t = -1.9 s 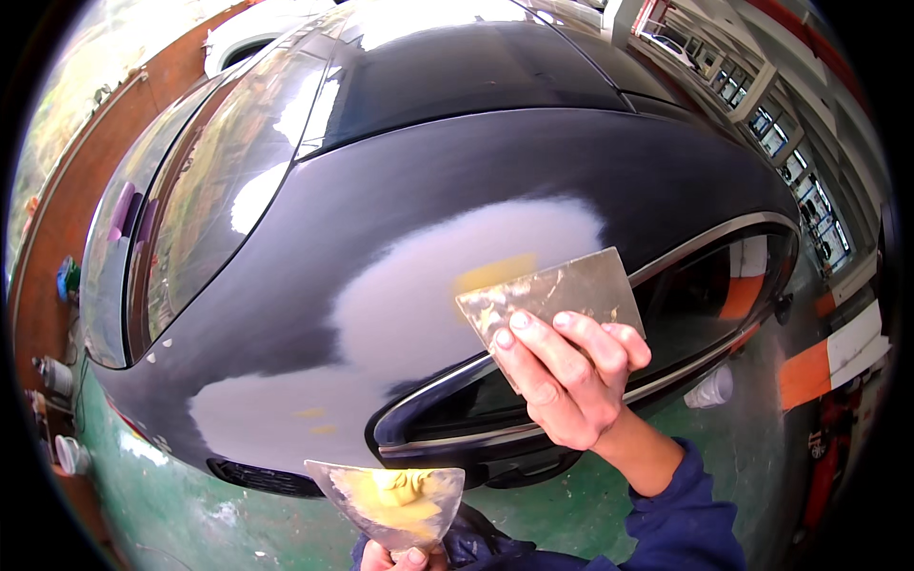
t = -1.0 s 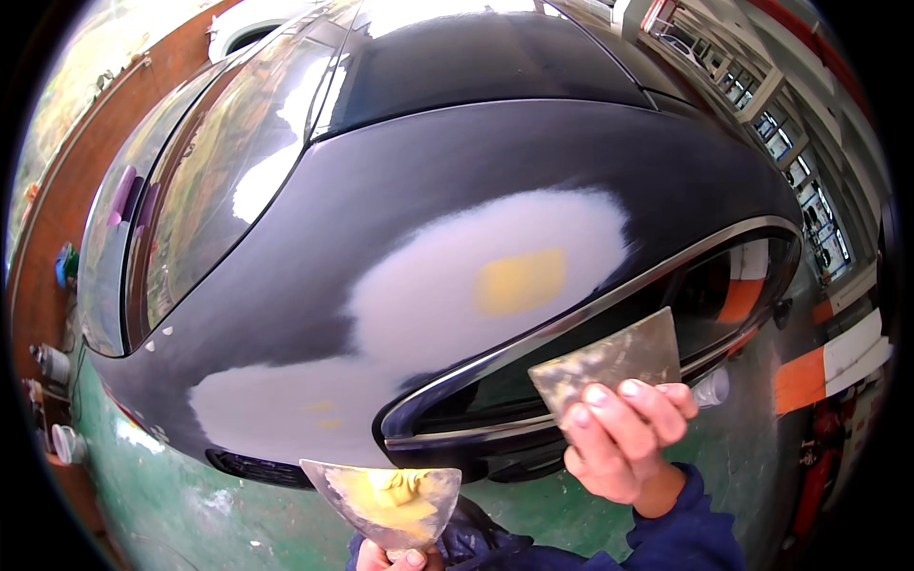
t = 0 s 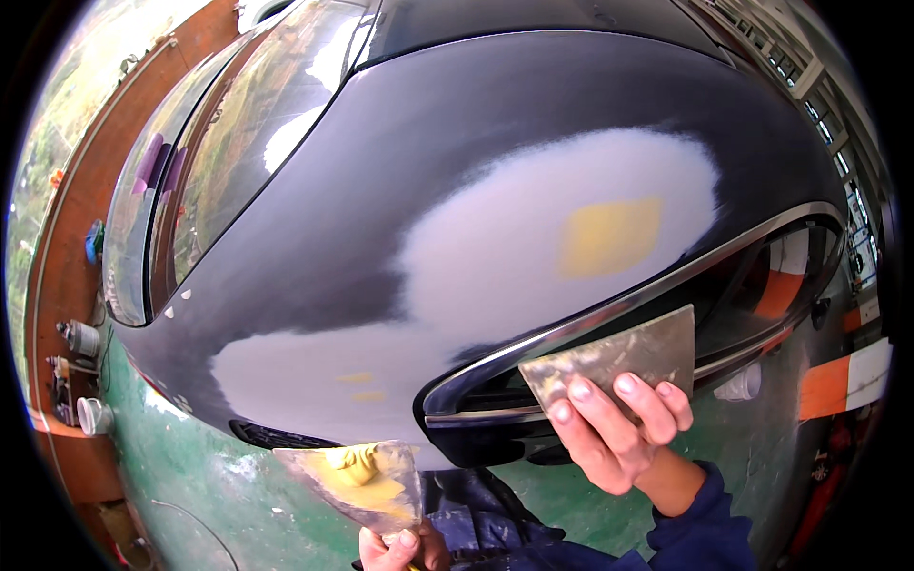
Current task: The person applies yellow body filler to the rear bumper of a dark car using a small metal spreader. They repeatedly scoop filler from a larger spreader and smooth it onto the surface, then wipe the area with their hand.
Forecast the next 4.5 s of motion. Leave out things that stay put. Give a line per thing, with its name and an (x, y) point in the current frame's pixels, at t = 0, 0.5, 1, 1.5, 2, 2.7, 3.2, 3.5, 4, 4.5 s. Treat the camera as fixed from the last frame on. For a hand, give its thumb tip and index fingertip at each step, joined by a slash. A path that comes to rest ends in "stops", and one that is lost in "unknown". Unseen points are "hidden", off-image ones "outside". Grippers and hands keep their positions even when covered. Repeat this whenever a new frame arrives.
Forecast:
small rectangular metal spreader: (614, 363) (576, 328) (583, 332) (562, 373) (575, 401) (462, 394) (349, 390) (271, 383) (256, 300) (257, 300)
wide putty knife with yellow filler: (360, 484) (360, 481) (356, 480) (345, 477) (319, 468) (293, 450) (270, 446) (256, 444) (244, 431) (245, 428)
left hand: (407, 549)/(425, 541) (408, 542)/(422, 562) (406, 542)/(419, 567) (388, 537)/(410, 570) (365, 535)/(388, 568) (335, 514)/(354, 553) (304, 505)/(323, 542) (287, 497)/(304, 515) (266, 480)/(280, 514) (266, 475)/(280, 502)
right hand: (570, 410)/(564, 409) (530, 375)/(523, 365) (537, 376)/(530, 370) (511, 421)/(498, 416) (536, 476)/(527, 455) (505, 409)/(508, 382) (383, 387)/(400, 383) (277, 419)/(276, 408) (247, 350)/(226, 336) (242, 353)/(230, 340)

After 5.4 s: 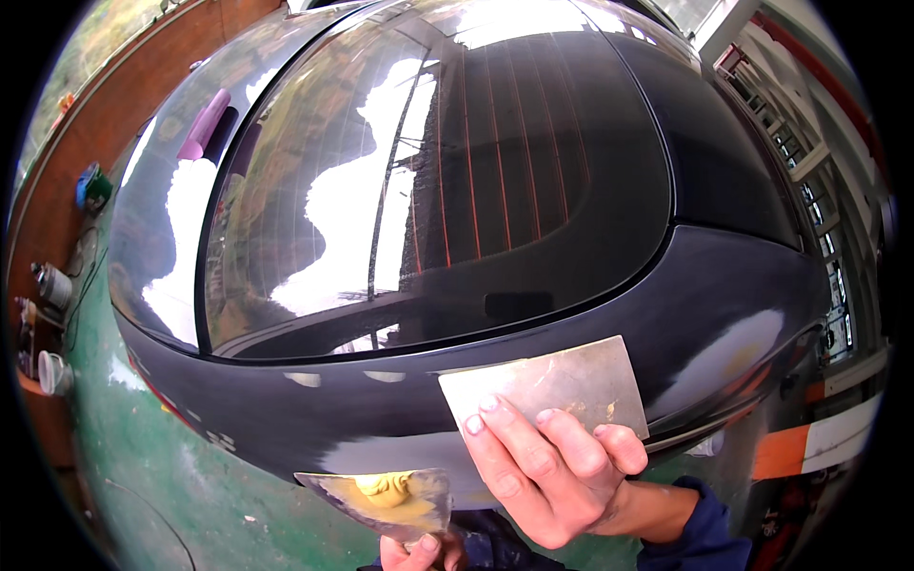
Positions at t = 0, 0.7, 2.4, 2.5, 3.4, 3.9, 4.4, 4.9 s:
small rectangular metal spreader: (546, 395) (530, 391) (660, 482) (655, 503) (728, 482) (717, 469) (781, 274) (750, 257)
wide putty knife with yellow filler: (386, 501) (365, 500) (503, 512) (539, 518) (637, 471) (619, 459) (461, 498) (429, 484)
left hand: (429, 547)/(444, 561) (409, 544)/(429, 555) (494, 568)/(508, 568) (528, 563)/outside (654, 531)/(647, 528) (632, 552)/(637, 528) (536, 540)/(524, 545) (499, 540)/(487, 539)
right hand: (499, 450)/(485, 435) (484, 439)/(472, 424) (685, 530)/(688, 491) (681, 537)/(677, 501) (697, 539)/(702, 534) (675, 537)/(683, 526) (791, 308)/(790, 288) (767, 287)/(762, 262)

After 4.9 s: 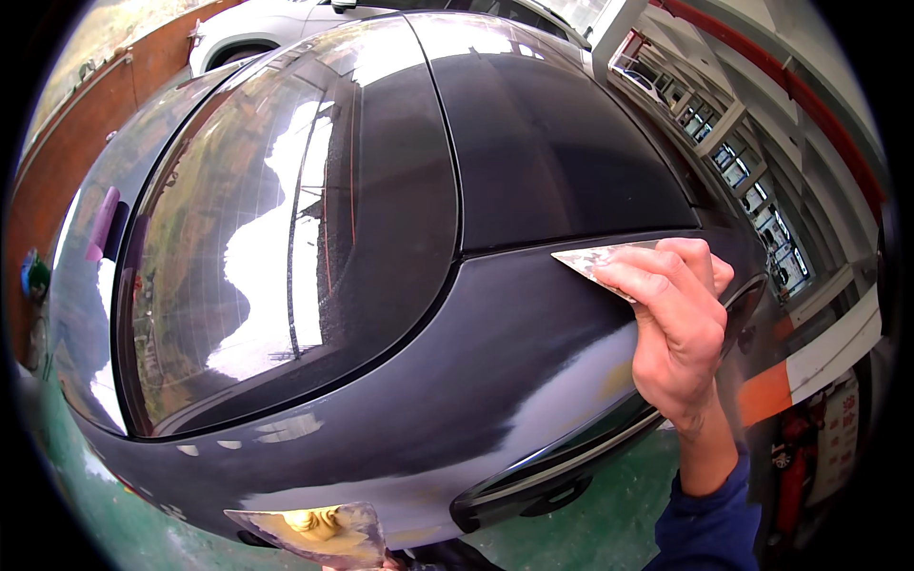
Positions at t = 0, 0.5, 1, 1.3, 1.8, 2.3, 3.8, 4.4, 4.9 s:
small rectangular metal spreader: (600, 266) (601, 265) (603, 262) (601, 265) (775, 340) (673, 429) (624, 483) (533, 513) outside
wide putty knife with yellow filler: (317, 531) (316, 531) (317, 533) (315, 535) (317, 529) (325, 524) (496, 541) outside outside
left hand: outside outside outside outside outside outside (566, 541)/(549, 541) outside outside
right hand: (636, 293)/(615, 270) (636, 293)/(616, 273) (644, 286)/(623, 265) (646, 293)/(623, 275) (795, 370)/(791, 358) (700, 409)/(698, 407) (646, 470)/(624, 459) (636, 318)/(650, 250) (740, 251)/(741, 230)

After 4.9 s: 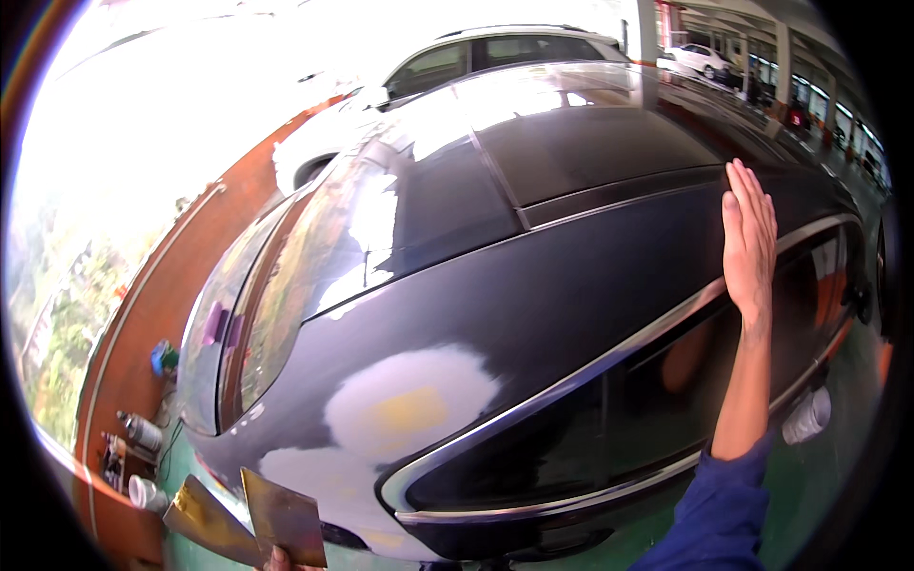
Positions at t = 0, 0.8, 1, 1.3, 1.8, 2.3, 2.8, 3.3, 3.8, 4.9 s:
small rectangular metal spreader: (283, 518) (333, 529) (313, 539) (318, 542) (446, 570) outside outside outside outside outside
wide putty knife with yellow filler: (211, 522) (247, 531) (235, 536) (239, 535) (350, 555) (299, 565) (298, 570) (300, 566) outside (321, 570)
left hand: (265, 558)/outside (312, 565)/outside (299, 570)/outside outside outside outside outside outside outside outside
right hand: (726, 201)/(727, 168) (627, 246)/(631, 195) (746, 231)/(752, 191) (717, 401)/(713, 378) outside/(453, 568) (545, 397)/(571, 333) (511, 442)/(533, 387) outside outside outside

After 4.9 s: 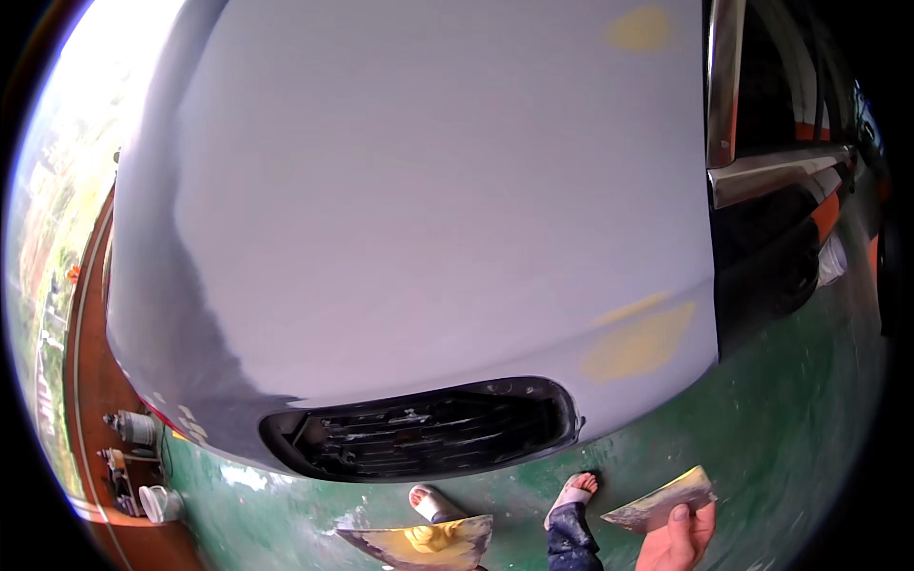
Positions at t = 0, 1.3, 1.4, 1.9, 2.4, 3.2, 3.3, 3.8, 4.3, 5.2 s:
small rectangular metal spreader: (663, 501) (784, 441) (791, 436) (697, 458) (650, 509) (528, 541) (522, 548) outside (685, 518) (729, 307)
wide putty knife with yellow filler: (426, 544) (531, 547) (545, 546) (495, 531) (502, 538) (376, 549) (372, 556) outside (558, 565) (540, 570)
dark rear car door: (793, 171) (793, 171) (793, 171) (793, 171) (793, 171) (758, 186) (764, 183) (876, 329) (850, 294) (850, 294)
left hand: outside outside outside outside/(563, 555) (600, 568)/(593, 568) outside outside outside (657, 567)/(644, 562) (650, 567)/(626, 552)
right hand: (678, 529)/(681, 516) (860, 362)/(853, 346) (814, 420)/(805, 400) (725, 452)/(714, 440) (699, 508)/(682, 479) (785, 289)/(795, 293) (794, 280)/(802, 298) (799, 477)/(804, 463) (711, 528)/(688, 489) (713, 367)/(698, 326)

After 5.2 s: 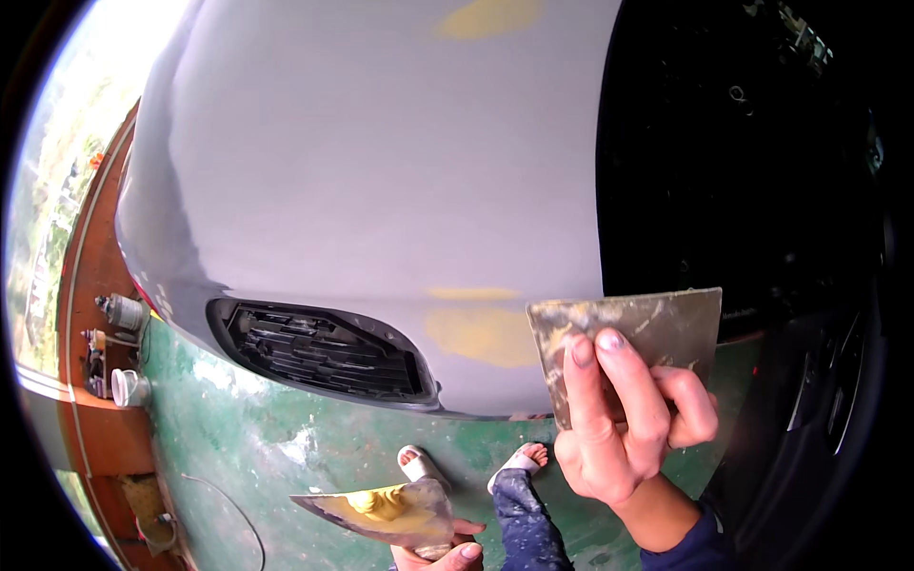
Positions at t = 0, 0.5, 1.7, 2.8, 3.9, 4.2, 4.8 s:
small rectangular metal spreader: (628, 343) (603, 311) (602, 307) (633, 349) (631, 346) (636, 339) (624, 346)
wide putty knife with yellow filler: (386, 514) (365, 500) (361, 495) (386, 499) stops
left hand: (479, 564)/(470, 538) (453, 560)/(448, 534) (449, 557)/(446, 532) (476, 559)/(468, 533) stops
right hand: (594, 396)/(576, 345) (565, 347)/(556, 309) (570, 353)/(562, 308) (590, 363)/(583, 351) (591, 362)/(581, 345) (596, 364)/(587, 349) (582, 362)/(577, 350)

